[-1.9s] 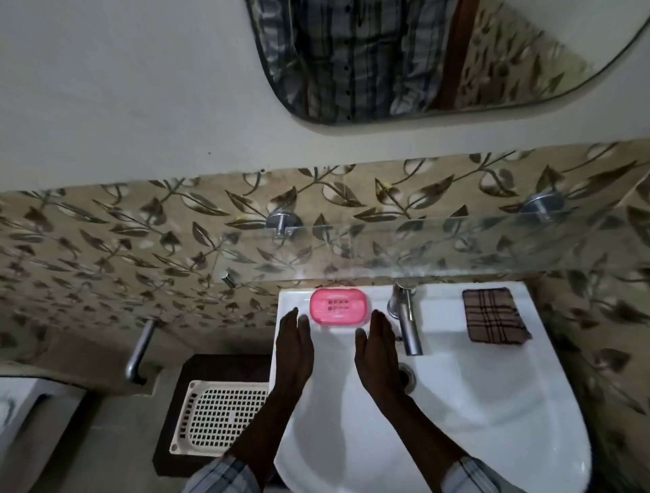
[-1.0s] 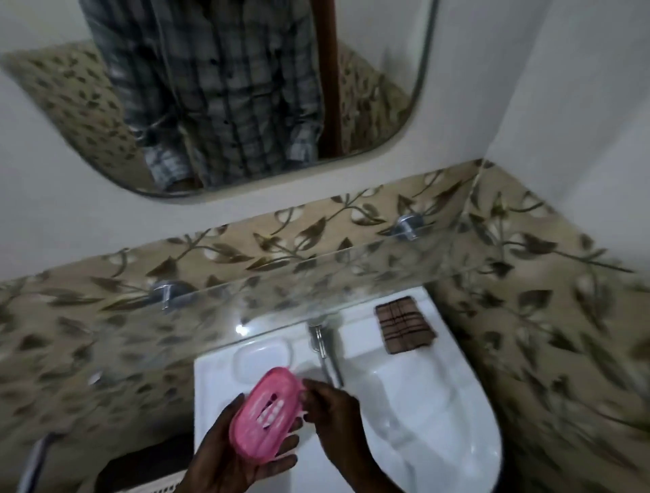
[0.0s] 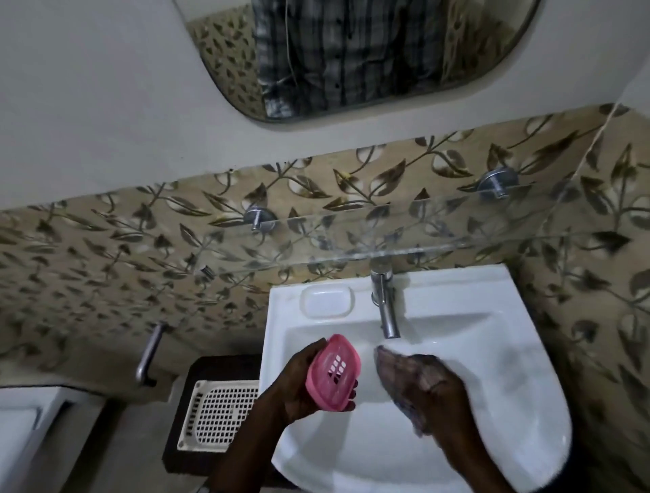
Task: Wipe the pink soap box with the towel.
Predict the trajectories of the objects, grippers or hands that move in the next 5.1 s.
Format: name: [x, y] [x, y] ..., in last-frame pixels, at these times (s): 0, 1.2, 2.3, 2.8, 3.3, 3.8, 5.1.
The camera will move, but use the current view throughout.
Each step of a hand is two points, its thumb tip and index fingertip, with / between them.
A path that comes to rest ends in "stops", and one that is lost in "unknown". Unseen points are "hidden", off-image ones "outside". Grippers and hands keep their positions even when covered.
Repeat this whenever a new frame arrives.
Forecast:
pink soap box: [334, 373] [336, 380] [337, 356] [336, 329] [331, 325] [315, 330] [322, 372]
brown checked towel: [408, 384] [346, 377] [368, 364] [349, 375] [346, 369] [342, 380] [345, 357]
left hand: [330, 343]/[354, 372] [346, 341]/[365, 362] [336, 324]/[360, 341] [331, 317]/[348, 334] [316, 318]/[353, 332] [304, 324]/[329, 326] [322, 348]/[348, 348]
right hand: [396, 379]/[395, 357] [357, 368]/[342, 362] [357, 381]/[342, 370] [345, 370]/[331, 359] [348, 367]/[347, 339] [343, 366]/[340, 356] [351, 355]/[358, 326]

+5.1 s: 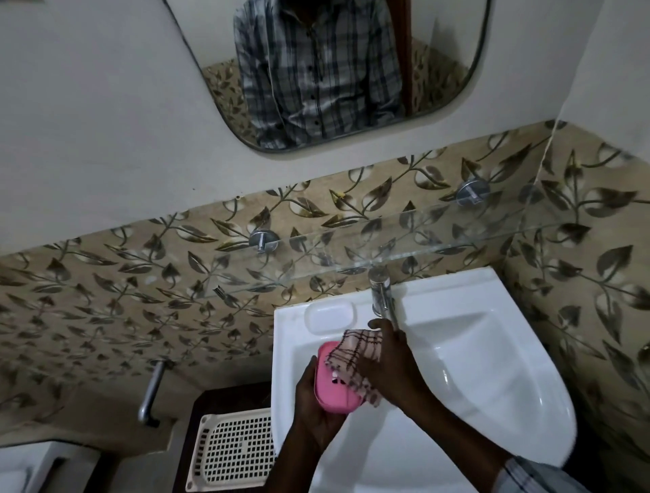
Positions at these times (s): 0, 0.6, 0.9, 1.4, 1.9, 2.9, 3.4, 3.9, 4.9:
pink soap box: [335, 379] [328, 363] [325, 368] [326, 356] [330, 348] [328, 333] [319, 352] [338, 350] [345, 378]
brown checked towel: [355, 361] [352, 348] [348, 359] [343, 370] [347, 364] [352, 331] [340, 346] [358, 367] [350, 357]
left hand: [334, 354]/[357, 354] [324, 339]/[351, 348] [328, 339]/[353, 354] [330, 328]/[356, 343] [314, 322]/[335, 337] [334, 331]/[324, 313] [318, 324]/[351, 344] [340, 324]/[367, 338] [340, 335]/[363, 342]
right hand: [361, 359]/[364, 332] [364, 353]/[350, 328] [374, 363]/[345, 346] [363, 366]/[340, 358] [358, 373]/[346, 358] [338, 313]/[337, 316] [324, 366]/[330, 348] [373, 371]/[348, 360] [363, 356]/[349, 348]

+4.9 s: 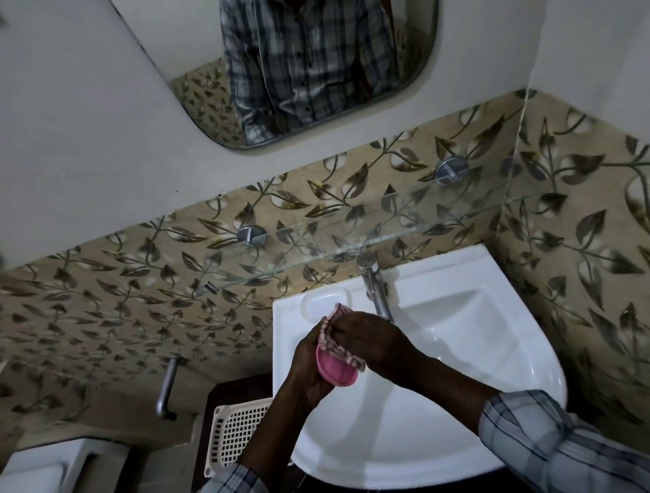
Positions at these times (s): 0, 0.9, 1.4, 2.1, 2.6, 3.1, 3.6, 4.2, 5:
pink soap box: [335, 361] [332, 334] [351, 324] [330, 338] [321, 340] [320, 333] [320, 337] [318, 331] [329, 362]
brown checked towel: [337, 341] [370, 337] [393, 347] [341, 360] [327, 371] [326, 357] [321, 366] [338, 354] [357, 336]
left hand: [328, 320]/[352, 326] [310, 317]/[336, 314] [329, 310]/[324, 296] [326, 326]/[350, 334] [316, 329]/[342, 336] [312, 323]/[342, 330] [310, 330]/[338, 337] [312, 330]/[339, 327] [333, 330]/[359, 343]
right hand: [349, 339]/[335, 332] [374, 334]/[370, 337] [376, 347]/[379, 332] [360, 356]/[342, 355] [352, 366]/[327, 350] [341, 363]/[317, 352] [334, 381]/[310, 369] [337, 369]/[337, 350] [357, 354]/[348, 356]

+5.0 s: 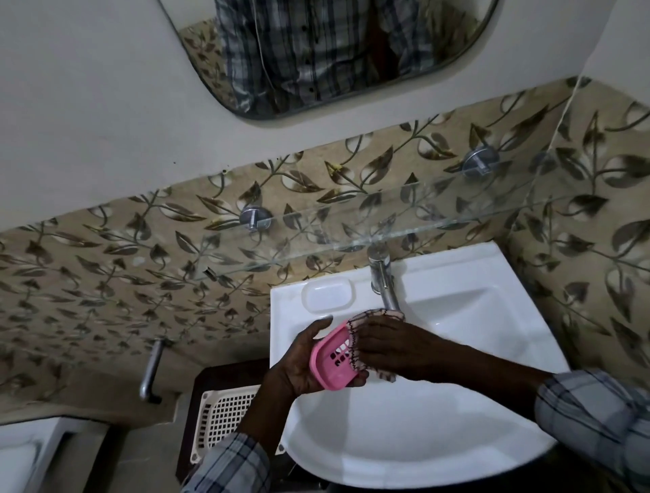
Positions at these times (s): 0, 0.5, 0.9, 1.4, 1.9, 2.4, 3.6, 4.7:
pink soap box: [336, 359] [337, 364] [339, 333] [335, 341] [338, 347] [343, 344] [342, 349] [334, 325]
brown checked towel: [368, 333] [364, 353] [344, 355] [343, 350] [361, 349] [352, 336] [369, 321] [345, 338]
left hand: [342, 326]/[368, 340] [337, 330]/[358, 343] [335, 321]/[357, 327] [340, 334]/[359, 342] [339, 333]/[358, 336] [342, 323]/[365, 323] [333, 323]/[358, 325] [326, 317]/[360, 319]
right hand: [368, 353]/[357, 354] [366, 358]/[353, 363] [348, 366]/[335, 359] [346, 354]/[338, 346] [377, 339]/[359, 332] [363, 344]/[347, 324] [385, 309]/[374, 283] [343, 353]/[344, 324]

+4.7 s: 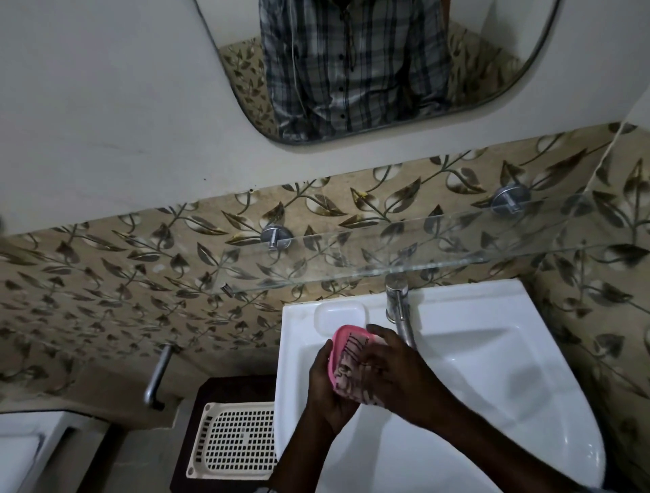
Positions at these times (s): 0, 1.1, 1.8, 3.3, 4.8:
pink soap box: [345, 353] [348, 376] [340, 373] [353, 337] [354, 355]
brown checked towel: [356, 370] [373, 364] [360, 370] [376, 341] [402, 324]
left hand: [338, 343]/[373, 349] [353, 345]/[377, 358] [348, 337]/[371, 351] [322, 313]/[362, 332] [354, 356]/[356, 347]
right hand: [354, 387]/[356, 354] [384, 374]/[365, 360] [370, 371]/[354, 362] [365, 355]/[371, 330] [391, 327]/[391, 301]

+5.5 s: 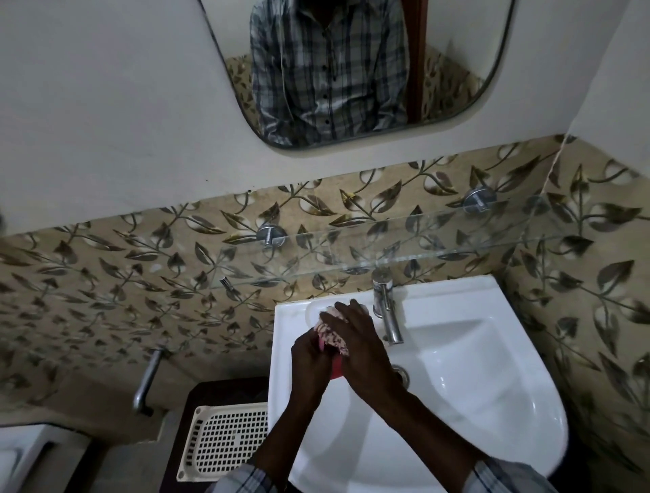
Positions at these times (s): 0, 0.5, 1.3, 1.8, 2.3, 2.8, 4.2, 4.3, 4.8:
pink soap box: [332, 358] [346, 337] [338, 322] [330, 329] [320, 336] [317, 334] [318, 334] [318, 341] [323, 336]
brown checked towel: [332, 332] [357, 325] [368, 318] [351, 325] [352, 337] [338, 343] [331, 347] [336, 353] [329, 361]
left hand: [330, 340]/[338, 336] [345, 336]/[344, 341] [346, 341]/[343, 339] [326, 331]/[334, 333] [319, 332]/[318, 326] [308, 310]/[329, 318] [324, 316]/[350, 330] [318, 316]/[347, 329] [316, 315]/[345, 334]
right hand: [341, 339]/[328, 310] [364, 331]/[350, 310] [361, 323]/[352, 303] [361, 336]/[354, 301] [342, 339]/[342, 326] [346, 353]/[335, 325] [360, 352]/[328, 332] [363, 353]/[333, 336] [353, 373]/[320, 357]

